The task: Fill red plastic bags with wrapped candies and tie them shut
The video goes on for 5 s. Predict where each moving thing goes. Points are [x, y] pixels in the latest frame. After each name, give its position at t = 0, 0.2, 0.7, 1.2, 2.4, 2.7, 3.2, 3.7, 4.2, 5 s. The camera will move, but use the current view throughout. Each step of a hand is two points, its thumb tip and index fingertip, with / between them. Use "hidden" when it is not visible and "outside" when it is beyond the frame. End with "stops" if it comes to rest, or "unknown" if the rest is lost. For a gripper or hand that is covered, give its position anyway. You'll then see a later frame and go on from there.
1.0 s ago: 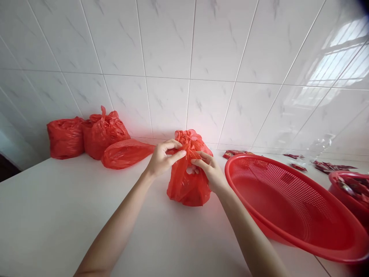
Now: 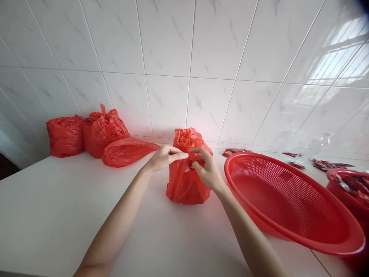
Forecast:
small filled red plastic bag: [188, 183] [188, 183] [187, 180] [181, 180] [197, 199] [201, 200] [197, 193] [196, 189] [200, 184] [191, 178]
left hand: [187, 157]/[186, 158] [189, 157]/[191, 160] [182, 152]/[186, 150] [170, 151]/[170, 148] [208, 193]/[215, 162] [213, 185]/[209, 183] [207, 178]/[197, 179] [197, 176]/[188, 175] [205, 173]/[203, 169] [196, 154]/[195, 157]
right hand: [195, 162]/[190, 154] [194, 161]/[192, 153] [194, 156]/[193, 158] [203, 182]/[195, 186] [205, 151]/[204, 151] [210, 149]/[210, 150] [207, 150]/[206, 151] [205, 153]/[204, 153] [211, 147]/[209, 147] [188, 172]/[191, 172]

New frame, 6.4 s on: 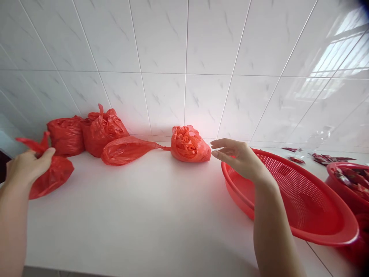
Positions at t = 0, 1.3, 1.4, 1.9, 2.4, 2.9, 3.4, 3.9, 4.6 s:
empty red plastic bag: hidden hidden hidden hidden hidden [197, 143] [209, 132] [200, 138] [187, 126]
right hand: [213, 152]/[210, 147] [193, 176]/[189, 166] [195, 175]/[193, 166] [196, 164]/[200, 147] [193, 158]/[200, 140] [202, 150]/[202, 145] [211, 141]/[216, 140] [211, 139]/[213, 139] [206, 141]/[210, 135]

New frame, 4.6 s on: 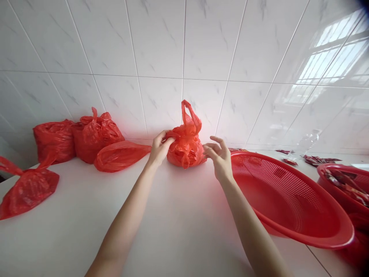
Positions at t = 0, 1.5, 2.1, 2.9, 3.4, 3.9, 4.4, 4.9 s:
empty red plastic bag: [186, 131] [189, 140] [193, 152] [197, 158] [204, 163] [199, 166] [197, 161] [195, 163]
left hand: [176, 138]/[177, 134] [158, 128]/[159, 121] [164, 141]/[168, 131] [175, 149]/[180, 131] [190, 156]/[182, 128] [185, 148]/[186, 129] [183, 155]/[186, 129] [185, 156]/[184, 128]

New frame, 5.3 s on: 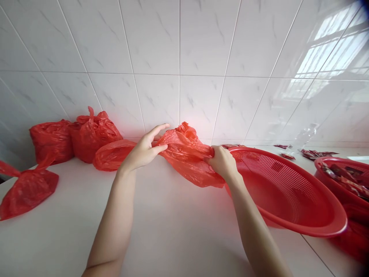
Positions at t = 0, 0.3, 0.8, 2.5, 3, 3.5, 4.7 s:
empty red plastic bag: [191, 160] [191, 162] [186, 164] [178, 163] [176, 168] [176, 165] [183, 150]
left hand: [168, 145]/[172, 126] [173, 152]/[172, 127] [165, 143]/[154, 147] [144, 165]/[160, 148] [160, 170]/[169, 156] [161, 169]/[171, 152] [187, 151]/[194, 150]
right hand: [208, 159]/[211, 159] [202, 158]/[208, 159] [196, 164]/[201, 162] [217, 154]/[210, 151] [193, 173]/[186, 164] [204, 159]/[199, 152] [205, 160]/[202, 139]

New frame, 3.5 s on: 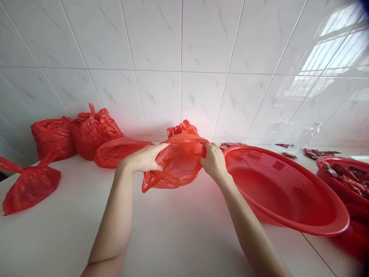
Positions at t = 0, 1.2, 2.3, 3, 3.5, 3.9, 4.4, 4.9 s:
empty red plastic bag: [177, 163] [185, 148] [183, 168] [182, 187] [178, 189] [179, 190] [176, 192] [176, 193]
left hand: [162, 166]/[173, 149] [188, 149]/[196, 148] [168, 185]/[177, 172] [167, 209]/[174, 198] [155, 203]/[168, 196] [170, 198]/[175, 197] [158, 201]/[167, 186] [161, 203]/[168, 191]
right hand: [206, 157]/[201, 150] [207, 158]/[204, 137] [215, 173]/[205, 156] [201, 174]/[186, 168] [199, 194]/[194, 188] [197, 187]/[190, 189] [198, 204]/[192, 197] [196, 203]/[194, 196]

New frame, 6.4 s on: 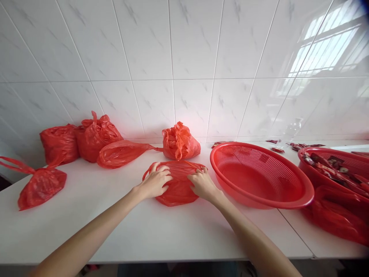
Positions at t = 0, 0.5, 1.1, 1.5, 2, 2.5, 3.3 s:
empty red plastic colander: [259, 175] [259, 175] [259, 175] [259, 175] [275, 176] [268, 171] [265, 175]
left hand: [167, 187]/[173, 183] [173, 183]/[176, 176] [201, 217]/[205, 217] [201, 216]/[205, 217] [200, 216]/[204, 218] [200, 215]/[204, 218] [200, 217]/[203, 221]
right hand: [195, 184]/[193, 184] [196, 184]/[196, 184] [191, 171]/[192, 174] [221, 166]/[202, 168] [248, 175]/[239, 173] [242, 176]/[228, 175] [346, 219]/[355, 216]

